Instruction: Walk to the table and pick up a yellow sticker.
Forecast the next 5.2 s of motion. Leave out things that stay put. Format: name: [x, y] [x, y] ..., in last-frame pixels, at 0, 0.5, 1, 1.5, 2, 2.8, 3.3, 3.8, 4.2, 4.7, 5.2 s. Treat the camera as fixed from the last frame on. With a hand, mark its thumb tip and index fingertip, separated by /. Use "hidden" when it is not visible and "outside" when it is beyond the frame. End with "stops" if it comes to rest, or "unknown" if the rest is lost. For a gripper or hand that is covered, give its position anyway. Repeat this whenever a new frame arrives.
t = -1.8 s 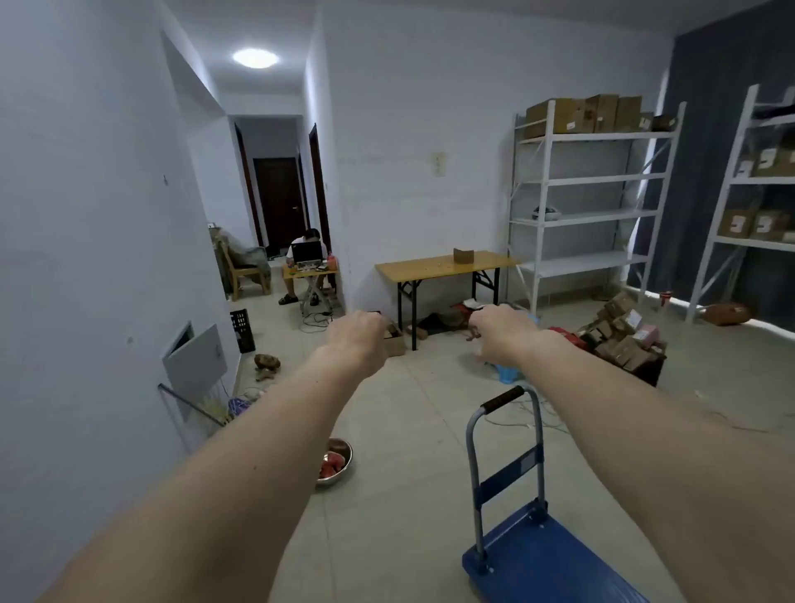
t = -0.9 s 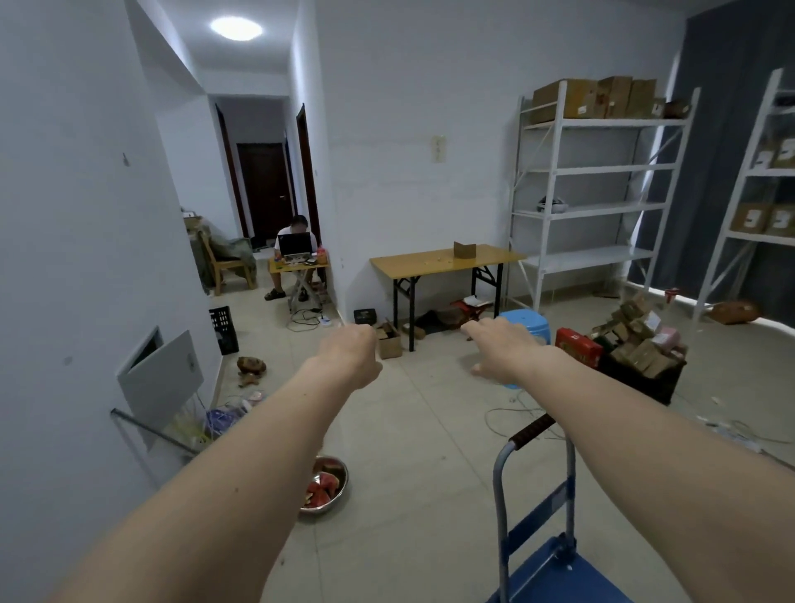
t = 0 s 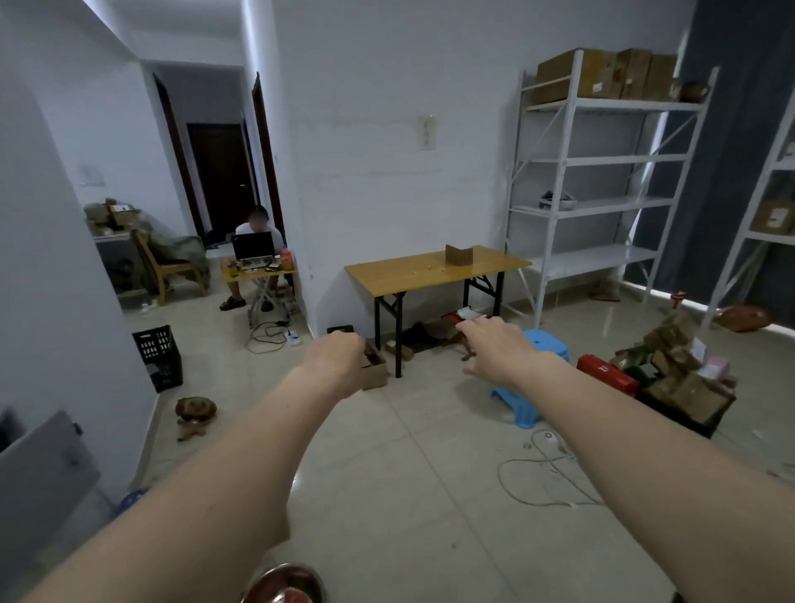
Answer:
left hand: [356, 366]/[358, 356] [395, 303]/[394, 300] [416, 267]/[412, 264] [412, 243]/[411, 239] [425, 236]/[425, 236] [449, 236]/[448, 236] [456, 235]/[454, 235] [466, 247]/[464, 248] [456, 264]/[454, 264] [453, 271]/[450, 271] [452, 273]/[448, 273]
right hand: [463, 365]/[459, 326] [452, 307]/[455, 285] [453, 263]/[452, 249] [437, 241]/[438, 237] [444, 235]/[443, 227] [459, 234]/[458, 234] [466, 233]/[464, 234] [469, 243]/[466, 245] [458, 262]/[456, 263] [454, 270]/[451, 270] [447, 271]/[443, 270]

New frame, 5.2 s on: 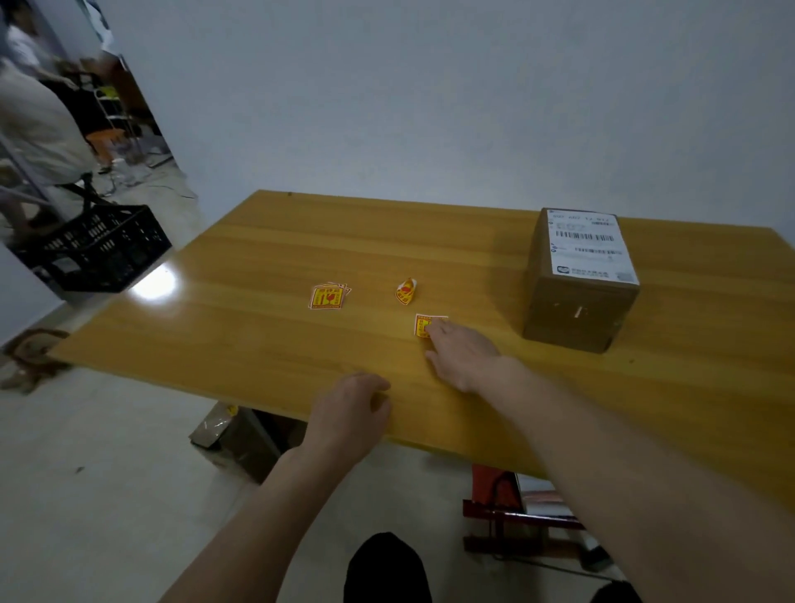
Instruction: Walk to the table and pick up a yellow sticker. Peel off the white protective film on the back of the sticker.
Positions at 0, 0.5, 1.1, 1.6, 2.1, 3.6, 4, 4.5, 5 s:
yellow sticker with red print: [429, 326] [429, 333] [434, 346] [504, 393] [534, 404] [496, 380] [495, 379] [495, 383] [504, 384]
left hand: [391, 394]/[388, 377] [409, 393]/[405, 377] [416, 375]/[403, 351] [487, 369]/[492, 385] [493, 367]/[530, 390] [517, 394]/[526, 394] [518, 393]/[526, 391] [519, 396]/[525, 395] [527, 403]/[533, 399]
right hand: [427, 349]/[430, 325] [433, 333]/[434, 321] [435, 349]/[439, 345] [517, 381]/[513, 394] [540, 406]/[561, 418] [535, 409]/[532, 420] [532, 408]/[536, 422] stops

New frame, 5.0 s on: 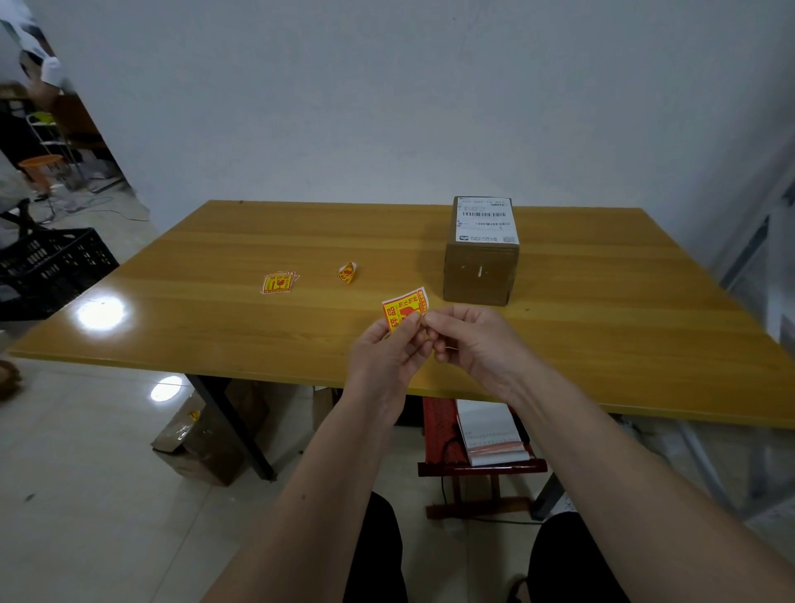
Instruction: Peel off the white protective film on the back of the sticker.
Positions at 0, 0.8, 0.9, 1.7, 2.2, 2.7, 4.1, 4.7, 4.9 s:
yellow sticker with red print: [406, 310] [415, 303] [416, 301] [429, 308] [433, 321] [436, 311] [434, 329] stops
left hand: [419, 318]/[423, 314] [409, 320]/[376, 294] [420, 335]/[418, 302] [428, 324]/[428, 320] [436, 323]/[438, 321] [434, 323]/[434, 320] [432, 333]/[435, 325] [431, 331]/[440, 328] [429, 333]/[439, 331]
right hand: [422, 317]/[423, 326] [429, 314]/[436, 322] [430, 314]/[437, 322] [425, 321]/[428, 330] [430, 320]/[433, 332] [430, 320]/[435, 330] [433, 319]/[432, 334] [432, 324]/[433, 336] [432, 326]/[435, 340]

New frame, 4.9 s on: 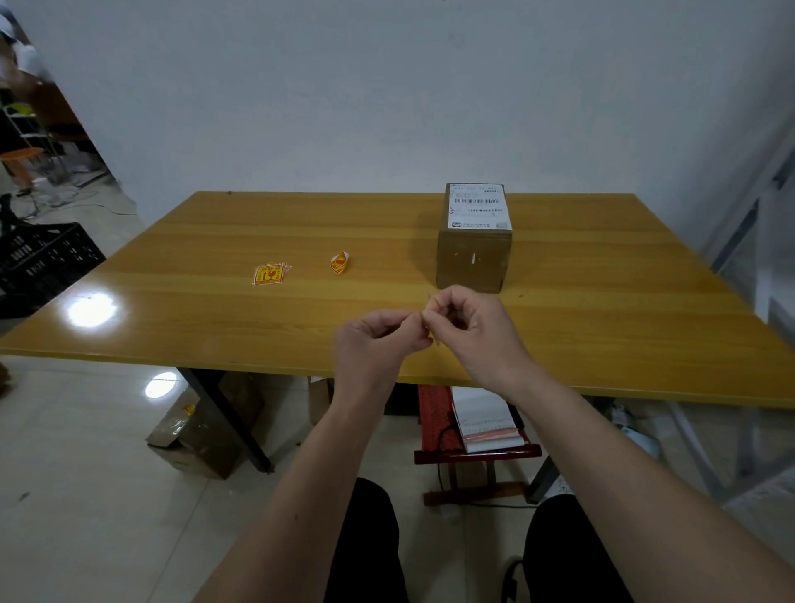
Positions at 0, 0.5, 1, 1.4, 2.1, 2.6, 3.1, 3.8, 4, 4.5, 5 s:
yellow sticker with red print: [430, 318] [423, 307] [411, 290] [417, 293] [430, 324] [425, 300] [442, 311] [446, 321] [447, 323] [459, 327] [463, 335]
white backing film: hidden hidden hidden hidden [438, 318] [438, 301] [447, 312] [456, 321] [457, 323] [467, 322] [470, 335]
left hand: [422, 320]/[433, 317] [425, 324]/[434, 320] [423, 319]/[429, 314] [429, 313]/[435, 313] [427, 327]/[420, 335] [431, 318]/[439, 319] [438, 314]/[445, 321] [436, 321]/[443, 328] [437, 321]/[446, 330] [453, 320]/[460, 318] [478, 335]/[478, 315]
right hand: [425, 312]/[428, 327] [427, 320]/[432, 326] [425, 314]/[417, 312] [434, 315]/[432, 323] [446, 328]/[449, 329] [430, 311]/[434, 320] [443, 318]/[451, 324] [456, 327]/[468, 331] [459, 328]/[471, 332] [455, 314]/[469, 318] [460, 321]/[472, 329]

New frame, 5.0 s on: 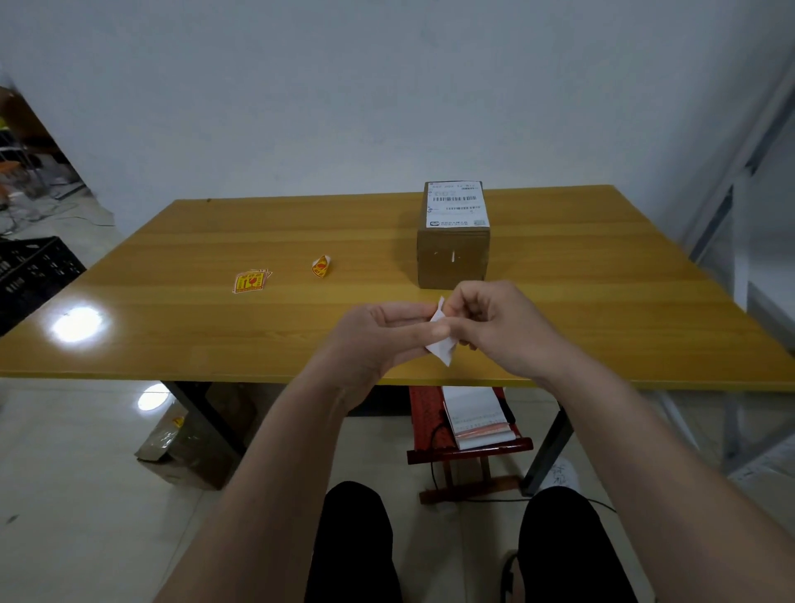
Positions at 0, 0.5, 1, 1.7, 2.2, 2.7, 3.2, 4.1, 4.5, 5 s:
yellow sticker with red print: [437, 336] [435, 328] [432, 324] [435, 339] [432, 325] [430, 313] [422, 313] [433, 337] [433, 339] [431, 330]
white backing film: [445, 336] [443, 328] [444, 323] [446, 339] [450, 324] [451, 313] [447, 313] [450, 337] [455, 341] [457, 330]
left hand: [450, 336]/[451, 315] [431, 316]/[433, 323] [427, 318]/[437, 325] [454, 326]/[448, 314] [429, 307]/[435, 317] [417, 298]/[431, 309] [410, 303]/[423, 306] [448, 321]/[445, 310] [435, 318]/[435, 324] [426, 311]/[430, 318]
right hand: [435, 321]/[448, 329] [436, 315]/[451, 327] [443, 315]/[450, 325] [434, 315]/[451, 331] [449, 310]/[461, 324] [455, 305]/[465, 317] [454, 306]/[464, 320] [434, 318]/[447, 332] [438, 323]/[454, 334] [447, 312]/[465, 329]

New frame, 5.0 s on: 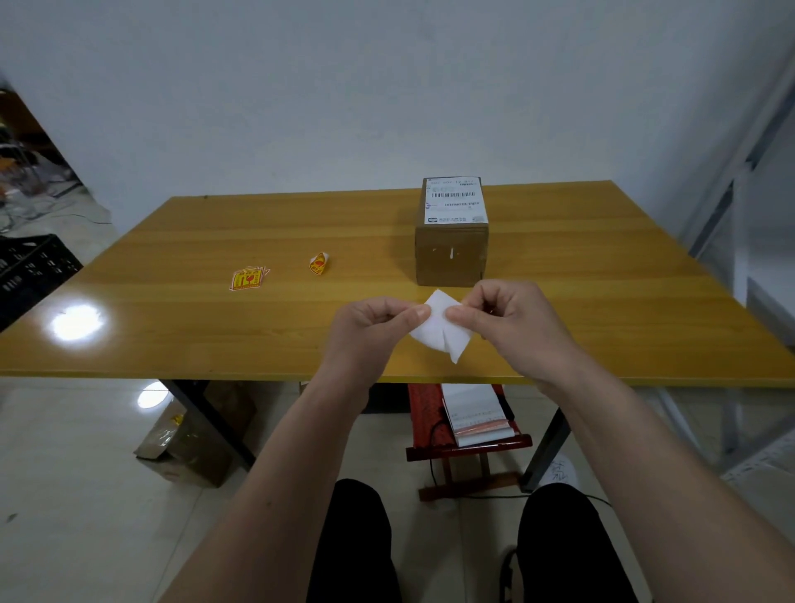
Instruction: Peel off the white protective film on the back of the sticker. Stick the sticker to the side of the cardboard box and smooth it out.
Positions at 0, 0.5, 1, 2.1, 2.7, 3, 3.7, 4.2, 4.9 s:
yellow sticker with red print: [429, 327] [426, 316] [421, 311] [417, 305] [414, 302] [411, 300] [438, 273] [483, 298] [484, 324]
white backing film: [455, 327] [456, 316] [454, 310] [460, 299] [464, 296] [468, 295] [510, 278] stops
left hand: [424, 308]/[428, 315] [418, 307]/[427, 313] [414, 305]/[417, 310] [404, 299]/[403, 305] [397, 297]/[393, 301] [391, 297]/[390, 302] [424, 270]/[424, 286] [493, 308]/[470, 315] [478, 303]/[466, 291]
right hand: [445, 310]/[463, 326] [451, 302]/[468, 320] [456, 297]/[469, 320] [469, 287]/[478, 311] [477, 283]/[486, 304] [482, 281]/[492, 301] [505, 295]/[511, 291] [485, 293]/[495, 310] [482, 310]/[496, 315]

